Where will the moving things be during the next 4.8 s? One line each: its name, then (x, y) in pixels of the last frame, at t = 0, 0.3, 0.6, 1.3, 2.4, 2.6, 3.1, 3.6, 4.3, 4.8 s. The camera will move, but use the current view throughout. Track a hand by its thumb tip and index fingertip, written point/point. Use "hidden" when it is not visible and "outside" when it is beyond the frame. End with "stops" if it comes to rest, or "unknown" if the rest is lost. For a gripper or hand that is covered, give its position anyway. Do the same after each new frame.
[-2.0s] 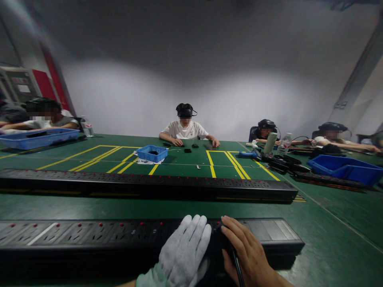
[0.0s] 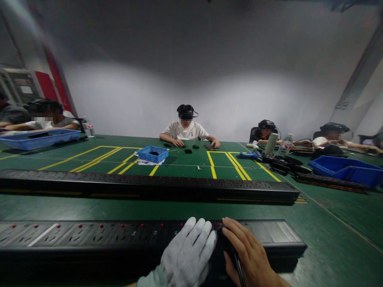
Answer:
black plug with cable: (227, 241) (228, 241) (227, 241) (228, 240) (230, 205) (210, 225) (204, 221) (205, 232) (204, 235) (206, 230)
left hand: (210, 253)/(215, 233) (210, 253)/(216, 233) (209, 253)/(216, 233) (211, 256)/(214, 229) (190, 265)/(200, 217) (192, 265)/(201, 222) (193, 264)/(198, 225) stops
right hand: (234, 247)/(222, 231) (234, 247)/(222, 231) (233, 246)/(221, 231) (237, 244)/(222, 230) (243, 212)/(228, 198) (211, 222)/(201, 214) (206, 219)/(196, 212) (215, 238)/(200, 228) (210, 233)/(198, 232) (217, 233)/(203, 225)

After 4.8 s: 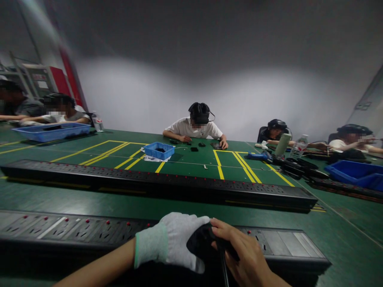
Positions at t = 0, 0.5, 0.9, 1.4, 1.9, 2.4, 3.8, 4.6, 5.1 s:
black plug with cable: (218, 238) (218, 246) stops
left hand: (206, 274)/(208, 228) (207, 273)/(208, 223) (208, 262)/(210, 218) (205, 244)/(210, 218) stops
right hand: (230, 242)/(214, 233) (227, 260)/(213, 238) stops

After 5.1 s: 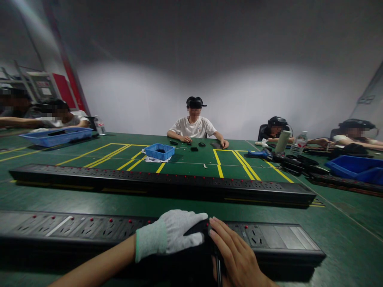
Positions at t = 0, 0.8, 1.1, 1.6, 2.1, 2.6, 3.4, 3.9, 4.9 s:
left hand: (202, 237)/(206, 216) (203, 237)/(206, 215) (203, 236)/(206, 215) (203, 236)/(206, 215) (202, 237)/(206, 215) (202, 237)/(206, 215) (199, 222)/(198, 222) stops

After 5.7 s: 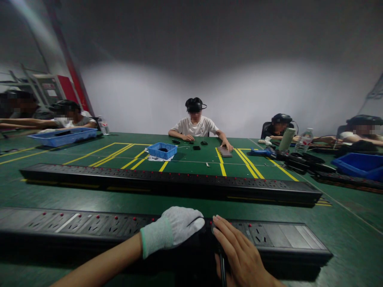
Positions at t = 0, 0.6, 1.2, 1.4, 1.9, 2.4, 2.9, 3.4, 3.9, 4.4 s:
right hand: (227, 253)/(212, 231) (228, 254)/(212, 232) (228, 253)/(212, 230) (228, 253)/(212, 230) (228, 253)/(212, 231) (228, 254)/(212, 230) (227, 254)/(212, 230) (229, 254)/(212, 230) (228, 254)/(212, 232) (224, 243)/(212, 231)

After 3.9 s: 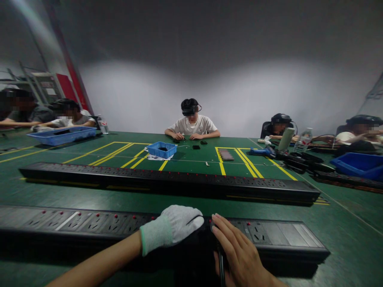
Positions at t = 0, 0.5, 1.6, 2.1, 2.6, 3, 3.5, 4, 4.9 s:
long black power strip: (163, 234) (163, 234) (180, 238) (181, 237) (183, 241) stops
black plug with cable: (218, 238) (218, 238) (257, 233) (232, 225) (230, 237) (231, 244) stops
left hand: (200, 218)/(202, 218) (200, 217)/(201, 218) (200, 262)/(196, 218) (201, 261)/(196, 216) (200, 262)/(195, 219) (200, 258)/(198, 222) (197, 255)/(203, 226) stops
right hand: (226, 252)/(211, 229) (222, 241)/(211, 229) (281, 245)/(266, 231) (235, 226)/(230, 214) (246, 244)/(227, 231) (240, 254)/(225, 234) (240, 254)/(225, 235) stops

